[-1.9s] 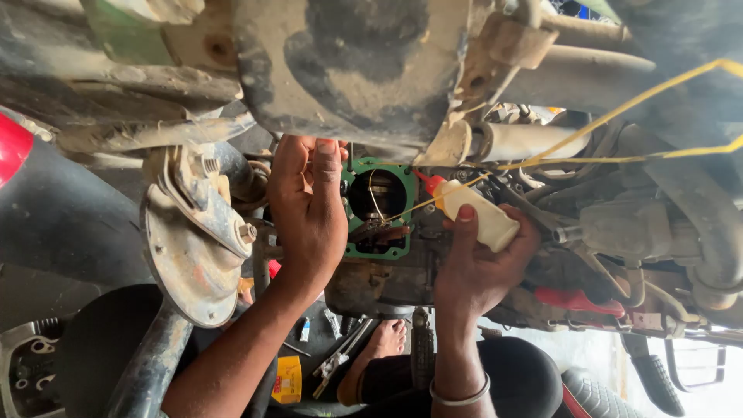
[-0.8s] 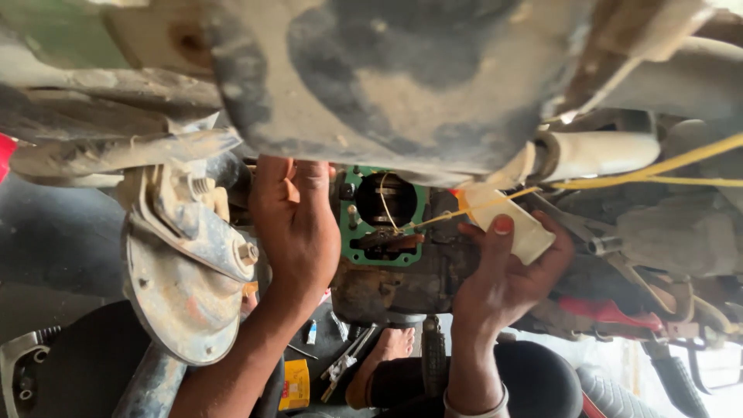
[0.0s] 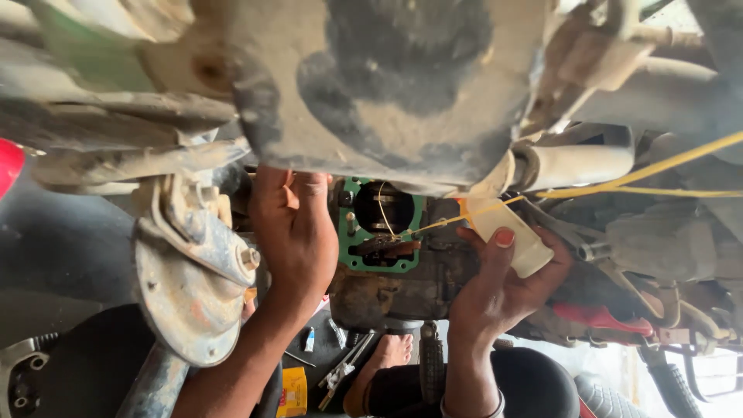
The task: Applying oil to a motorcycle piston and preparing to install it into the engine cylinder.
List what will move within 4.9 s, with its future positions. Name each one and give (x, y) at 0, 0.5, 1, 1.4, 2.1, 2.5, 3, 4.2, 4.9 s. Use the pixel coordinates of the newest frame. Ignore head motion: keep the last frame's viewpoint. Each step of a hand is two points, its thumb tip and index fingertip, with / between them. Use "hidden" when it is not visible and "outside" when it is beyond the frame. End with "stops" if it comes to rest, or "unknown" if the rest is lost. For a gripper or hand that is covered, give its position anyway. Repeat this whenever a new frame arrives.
small plastic oil bottle with red nozzle: (504, 232) (503, 253) (504, 249) (499, 238) (491, 220) hidden hidden (521, 231) (515, 231)
left hand: (312, 161)/(323, 160) (334, 151)/(342, 170) (397, 194)/(380, 194) (399, 203)/(384, 188) (439, 244)/(420, 230) (392, 248)/(382, 258) (338, 220)/(332, 212) (381, 231)/(373, 219) (385, 229)/(360, 253)
right hand: (510, 235)/(541, 227) (515, 270)/(550, 259) (520, 265)/(562, 252) (510, 244)/(551, 225) (462, 217)/(485, 193) (462, 227)/(481, 209) (466, 227)/(500, 207) (520, 238)/(567, 220) (511, 238)/(558, 218)

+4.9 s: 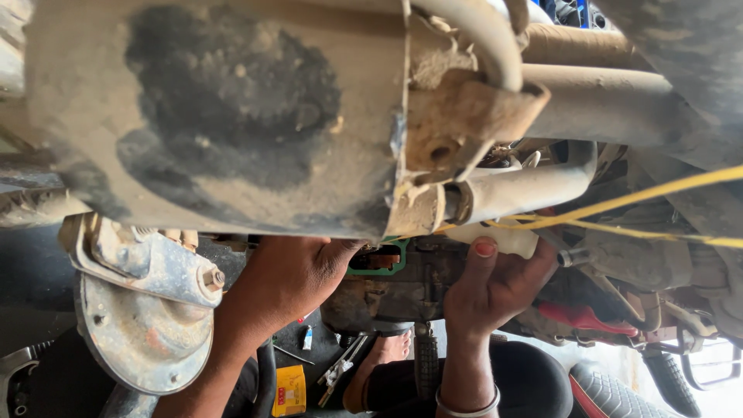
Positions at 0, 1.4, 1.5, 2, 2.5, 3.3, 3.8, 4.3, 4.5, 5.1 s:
small plastic oil bottle with red nozzle: (493, 236) (498, 237) (502, 238) (481, 276) (542, 347) (479, 319) (480, 321) (479, 312) (476, 306) (473, 300)
left hand: (361, 237)/(339, 261) (368, 227)/(329, 260) (367, 228)/(315, 265) (372, 219)/(367, 204) (375, 281)/(334, 193) unknown
right hand: (488, 245)/(538, 221) (494, 248)/(547, 227) (503, 250)/(558, 221) (478, 306)/(520, 311) (555, 391)/(576, 380) (469, 357)/(513, 320) (476, 359)/(517, 322) (473, 343)/(514, 313) (471, 341)/(509, 307) (467, 331)/(506, 302)

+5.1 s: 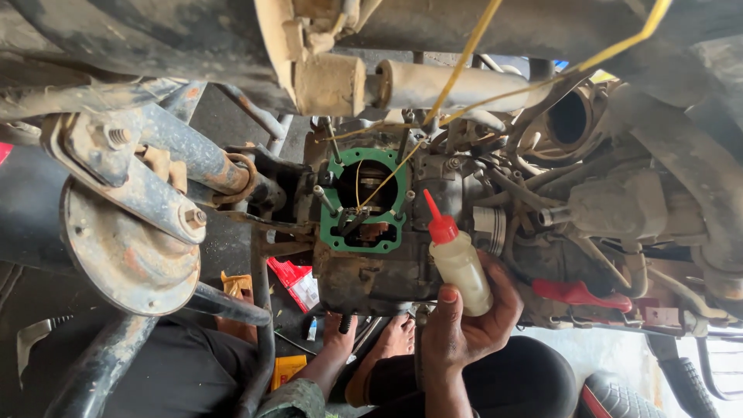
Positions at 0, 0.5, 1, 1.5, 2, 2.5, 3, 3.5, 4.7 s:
left hand: (324, 292)/(318, 283) (351, 291)/(342, 282) (336, 282)/(328, 282) (320, 272)/(314, 269) (325, 277)/(316, 271) (329, 285)/(317, 275) (342, 296)/(337, 286) (355, 321)/(352, 314) outside
right hand: (450, 292)/(494, 269) (448, 293)/(493, 269) (444, 294)/(488, 269) (442, 293)/(487, 268) (440, 291)/(485, 266) (439, 290)/(484, 265) (437, 291)/(483, 264) (437, 290)/(482, 264) (453, 312)/(488, 276)

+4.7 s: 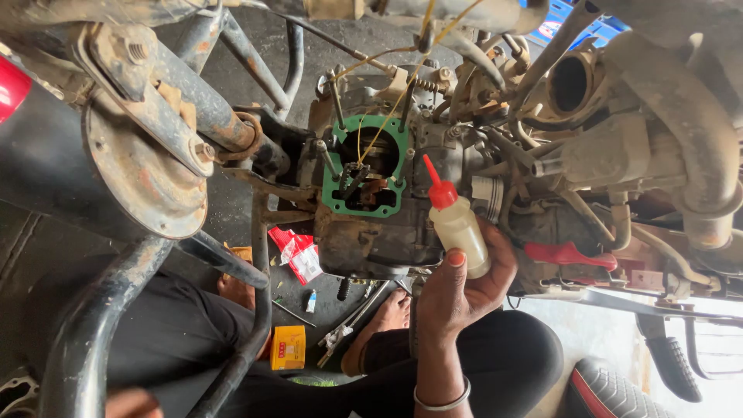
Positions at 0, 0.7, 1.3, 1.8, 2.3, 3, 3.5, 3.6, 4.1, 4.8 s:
small plastic oil bottle with red nozzle: (457, 229) (472, 207) (473, 98) (469, 125) (460, 146) (454, 143) stops
steel piston pin: hidden (282, 120) (332, 80) (365, 106) (365, 120) stops
left hand: (140, 397)/(154, 381) (294, 137)/(288, 96) (337, 86)/(331, 64) (369, 117)/(362, 92) (369, 131)/(369, 106) (365, 132)/(369, 100) (364, 133)/(367, 100) (364, 133)/(367, 102) (361, 134)/(367, 101) (356, 133)/(364, 103)
right hand: (460, 257)/(493, 231) (466, 234)/(503, 220) (484, 118)/(509, 84) (468, 141)/(498, 115) (450, 156)/(494, 132) (445, 149)/(482, 127) (443, 151)/(478, 129) (444, 150)/(479, 128) stops

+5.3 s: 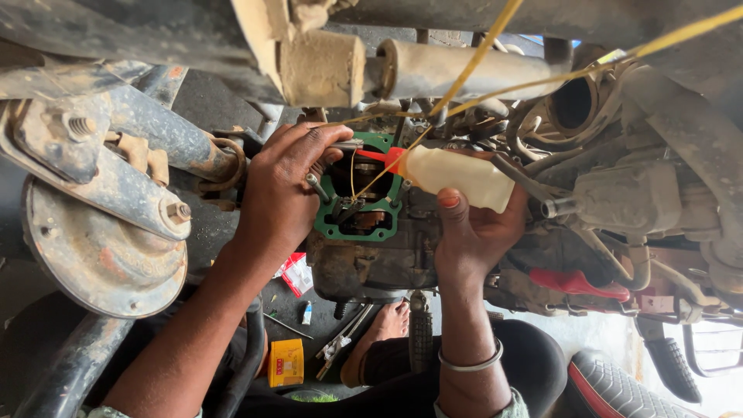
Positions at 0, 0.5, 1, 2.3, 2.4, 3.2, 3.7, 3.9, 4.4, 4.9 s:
small plastic oil bottle with red nozzle: (453, 176) (453, 176) (450, 177) (452, 172) (452, 172) (449, 176) (449, 177) (450, 175) (457, 174) (460, 269)
left hand: (333, 158)/(344, 129) (319, 168)/(345, 128) (332, 162)/(343, 132) (339, 149)/(337, 129) (341, 155)/(342, 131) (345, 157)/(343, 143) (347, 156)/(343, 144) (345, 157)/(341, 150) (346, 154)/(343, 141) (356, 156)/(347, 139)
right hand: (449, 192)/(488, 155) (444, 194)/(488, 156) (445, 194)/(484, 157) (449, 191)/(489, 153) (447, 190)/(490, 154) (447, 189)/(489, 155) (445, 192)/(484, 157) (446, 189)/(486, 156) (450, 190)/(493, 159) (460, 296)/(490, 280)

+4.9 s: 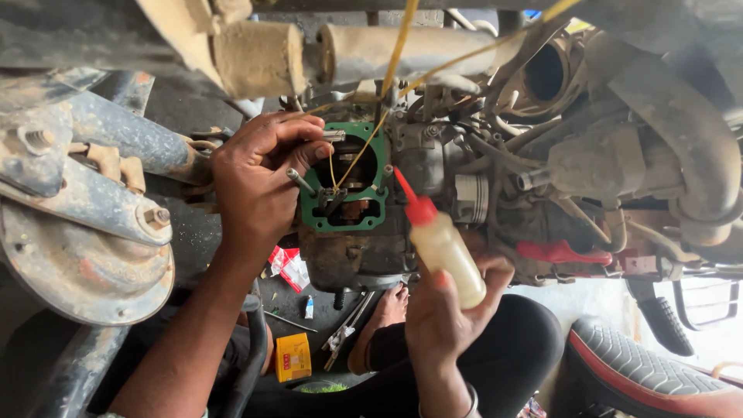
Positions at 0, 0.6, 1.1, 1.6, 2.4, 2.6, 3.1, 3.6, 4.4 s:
small plastic oil bottle with red nozzle: (443, 250) (347, 377) (325, 293) (335, 300) (328, 308) stops
left hand: (331, 146)/(320, 131) (330, 146)/(315, 131) (324, 139)/(309, 122) (322, 134)/(310, 112) (317, 129)/(316, 117) (315, 128)/(313, 116) (313, 129)/(318, 115) (314, 127)/(320, 120) (323, 139)/(320, 117)
right hand: (445, 276)/(476, 258) (338, 403)/(341, 360) (319, 300)/(328, 287) (348, 298)/(351, 293) (358, 207)/(386, 136) (357, 197)/(379, 120) (352, 183)/(364, 99) (345, 183)/(344, 119) (349, 182)/(357, 114)

